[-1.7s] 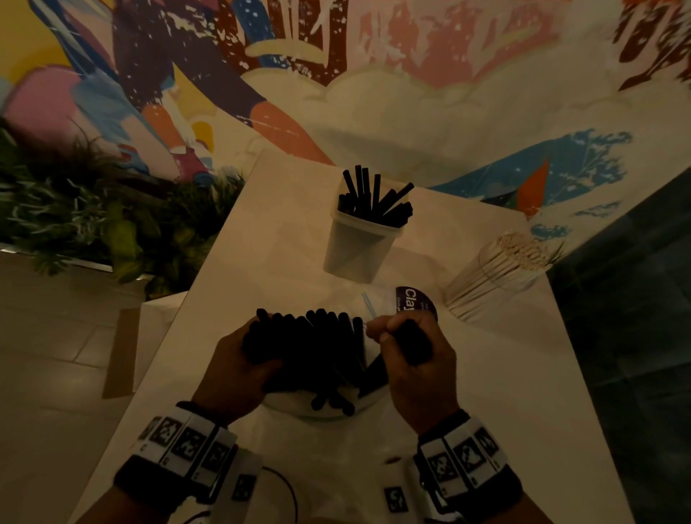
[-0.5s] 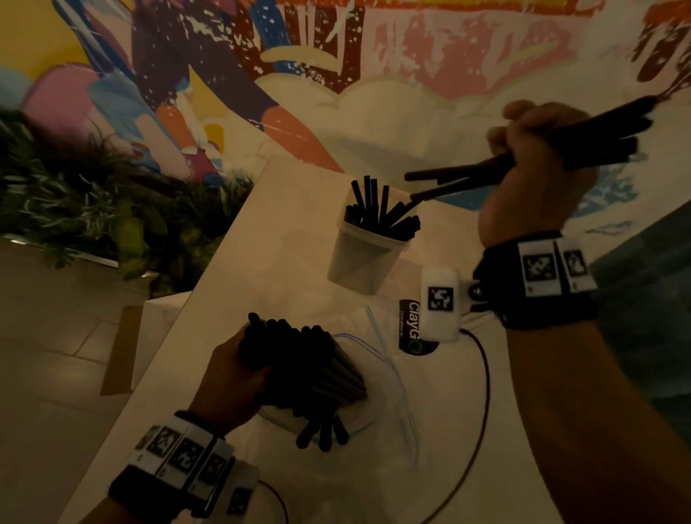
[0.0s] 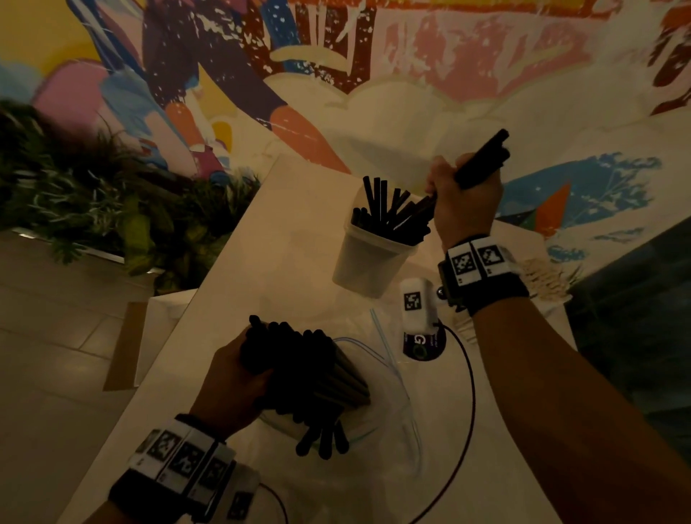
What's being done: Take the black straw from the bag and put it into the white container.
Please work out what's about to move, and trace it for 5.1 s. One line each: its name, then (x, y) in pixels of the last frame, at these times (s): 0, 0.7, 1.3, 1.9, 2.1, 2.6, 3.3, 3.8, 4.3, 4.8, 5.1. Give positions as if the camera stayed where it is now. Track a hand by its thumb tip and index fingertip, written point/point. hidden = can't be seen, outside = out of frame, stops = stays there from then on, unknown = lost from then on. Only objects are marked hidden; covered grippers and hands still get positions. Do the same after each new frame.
small bunch of black straws: (453, 182) (401, 214) hidden hidden hidden hidden hidden hidden hidden hidden hidden
small bunch of black straws: hidden hidden hidden hidden (383, 382) (400, 374) (450, 371) (548, 174) (454, 190) (417, 210) (405, 209)
left hand: (291, 362)/(288, 338) (288, 353)/(291, 334) (291, 356)/(289, 343) (308, 379)/(304, 314) (298, 381)/(307, 340) (297, 382)/(302, 338) (294, 377)/(302, 338) (287, 381)/(298, 341) (305, 374)/(304, 328) (299, 373)/(299, 326) (300, 378)/(305, 336)
right hand: (435, 158)/(447, 166) (388, 215)/(405, 196) (375, 426)/(366, 327) (331, 375)/(346, 326) (355, 375)/(359, 332) (378, 366)/(392, 355) (436, 356)/(458, 356) (554, 125)/(578, 109) (452, 152)/(485, 145) (408, 200)/(421, 206) (392, 205)/(421, 188)

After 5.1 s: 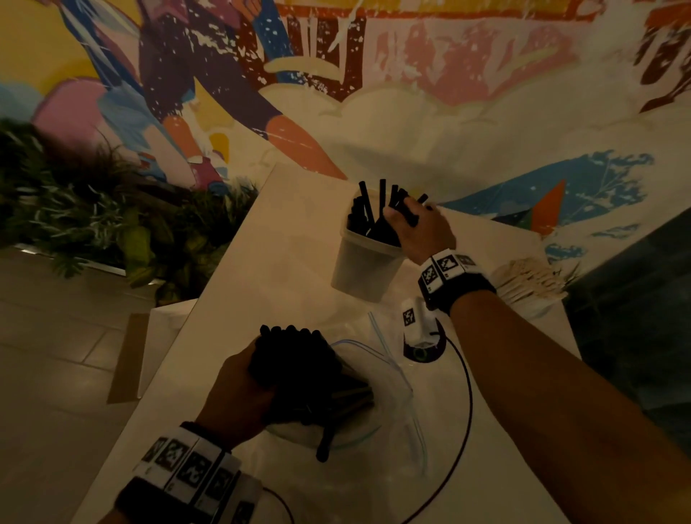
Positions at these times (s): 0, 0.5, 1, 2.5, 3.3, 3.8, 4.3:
small bunch of black straws: hidden hidden hidden (419, 369) (477, 170) (434, 189) (396, 219)
left hand: (299, 382)/(304, 340) (300, 378)/(295, 328) (327, 417)/(307, 319) (301, 388)/(305, 346) (296, 401)/(302, 356) (298, 383)/(304, 346) (293, 379)/(301, 345)
right hand: (386, 210)/(415, 192) (367, 421)/(349, 301) (323, 384)/(338, 324) (405, 360)/(420, 351) (460, 154)/(458, 141) (409, 176)/(445, 161) (398, 187)/(432, 157)

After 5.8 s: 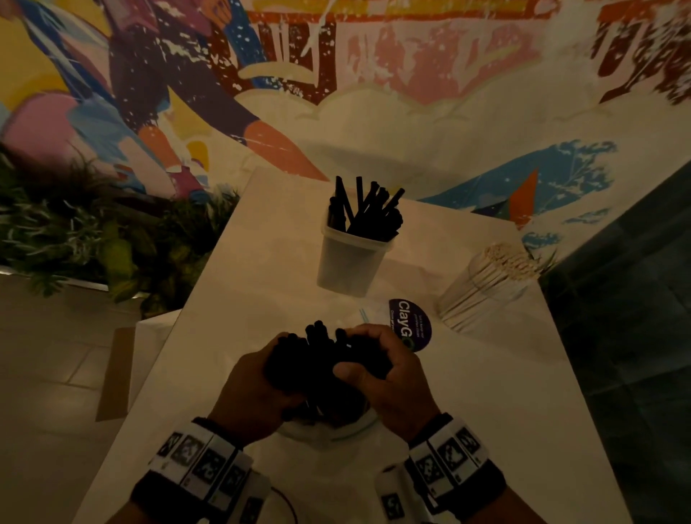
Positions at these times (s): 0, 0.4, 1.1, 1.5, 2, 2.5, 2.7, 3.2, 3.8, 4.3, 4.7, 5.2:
large bundle of black straws: (315, 375) (315, 378) (310, 377) (306, 379) (305, 378) (307, 376) (303, 377) (301, 378) (310, 371) (310, 379) (317, 378) (307, 380)
small bunch of black straws: (365, 354) (389, 355) (386, 360) (407, 327) (455, 143) (411, 175) (404, 191) (376, 203) hidden hidden hidden hidden
left hand: (313, 386)/(303, 361) (311, 389)/(304, 355) (307, 387)/(310, 351) (312, 380)/(302, 353) (312, 380)/(307, 349) (305, 381)/(301, 344) (302, 382)/(297, 346) (301, 376)/(294, 348) (312, 374)/(304, 327) (328, 393)/(308, 319) (333, 398)/(320, 333) (301, 382)/(300, 342)
right hand: (339, 369)/(350, 335) (356, 361)/(390, 347) (372, 321)/(371, 344) (428, 246)/(417, 290) (518, 61)/(490, 103) (430, 106)/(422, 146) (415, 136)/(410, 167) (365, 196)/(384, 188) (403, 385)/(385, 319) (297, 418)/(317, 326) (326, 377)/(340, 318) (354, 347)/(354, 332)

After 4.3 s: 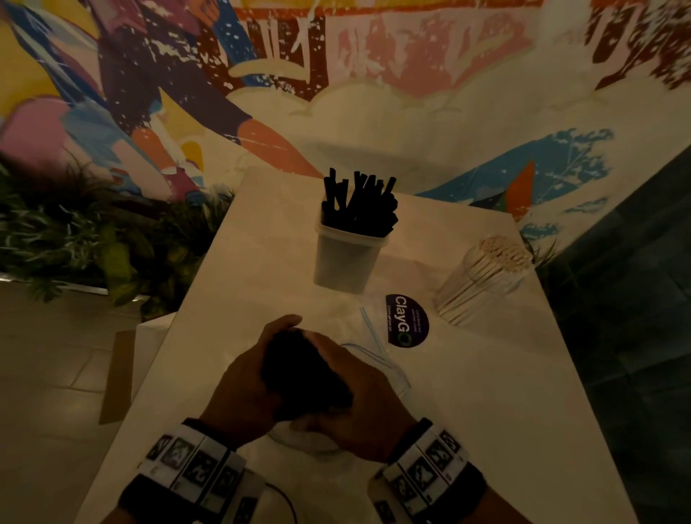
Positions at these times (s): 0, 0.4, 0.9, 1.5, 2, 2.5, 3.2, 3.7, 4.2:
small bunch of black straws: hidden hidden (372, 355) (367, 357) (382, 352) (480, 148) (417, 159) (392, 179) (364, 202)
left hand: (319, 390)/(298, 317) (325, 396)/(311, 330) (293, 381)/(292, 340) (297, 381)/(299, 338) (296, 377)/(299, 340) (295, 373)/(300, 336) (292, 368)/(295, 330) stops
right hand: (290, 417)/(309, 324) (318, 374)/(332, 315) (347, 344)/(346, 328) (346, 341)/(335, 334) (359, 329)/(358, 337) (528, 67)/(489, 119) (451, 100)/(429, 131) (377, 150)/(388, 179) (362, 176)/(371, 180)

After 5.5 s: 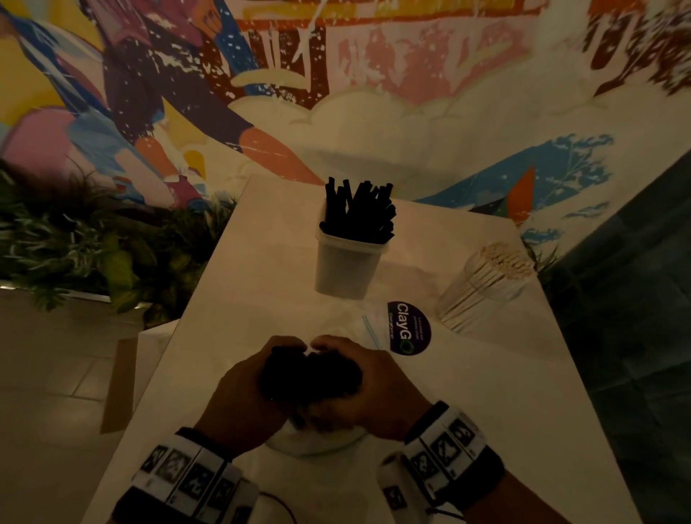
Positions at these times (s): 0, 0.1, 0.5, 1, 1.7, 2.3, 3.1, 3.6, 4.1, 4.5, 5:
small bunch of black straws: hidden (347, 365) (361, 373) (391, 363) (405, 349) (492, 147) (448, 180) (410, 186) (373, 209) (363, 207) hidden
left hand: (307, 393)/(311, 346) (311, 409)/(309, 339) (309, 397)/(315, 353) (302, 388)/(307, 347) (300, 385)/(309, 352) (305, 390)/(303, 358) (296, 383)/(297, 351) (292, 380)/(296, 353) stops
right hand: (308, 404)/(310, 339) (321, 385)/(322, 347) (339, 373)/(336, 346) (367, 348)/(373, 345) (377, 344)/(379, 343) (452, 132)/(477, 125) (420, 169)/(438, 162) (382, 188)/(392, 182) (379, 156)/(436, 128) (349, 196)/(366, 184) (351, 314)/(342, 257)

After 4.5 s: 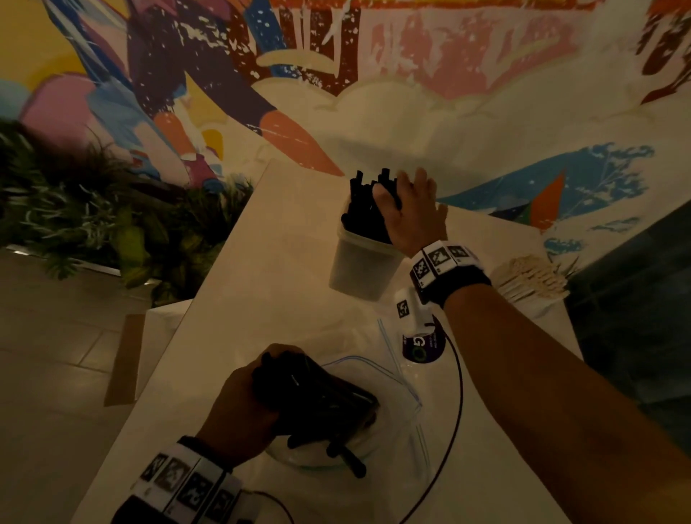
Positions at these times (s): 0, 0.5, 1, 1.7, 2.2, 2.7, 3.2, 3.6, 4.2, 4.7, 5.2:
small bunch of black straws: hidden hidden hidden (384, 380) (396, 378) (417, 387) (585, 213) (450, 174) (476, 176) (441, 181) (405, 197)
left hand: (304, 388)/(307, 359) (300, 389)/(308, 356) (314, 395)/(323, 356) (323, 405)/(324, 365) (306, 396)/(318, 365) (308, 391)/(314, 371) (305, 390)/(315, 367) (303, 390)/(317, 366) (305, 388)/(318, 364) (299, 391)/(312, 368) (299, 393)/(309, 361)
right hand: (376, 194)/(394, 182) (373, 323)/(367, 261) (299, 433)/(315, 348) (361, 373)/(354, 348) (370, 377)/(388, 378) (402, 395)/(418, 383) (516, 205)/(589, 183) (423, 179)/(432, 159) (442, 176)/(464, 155) (413, 189)/(431, 169) (396, 158)/(451, 132)

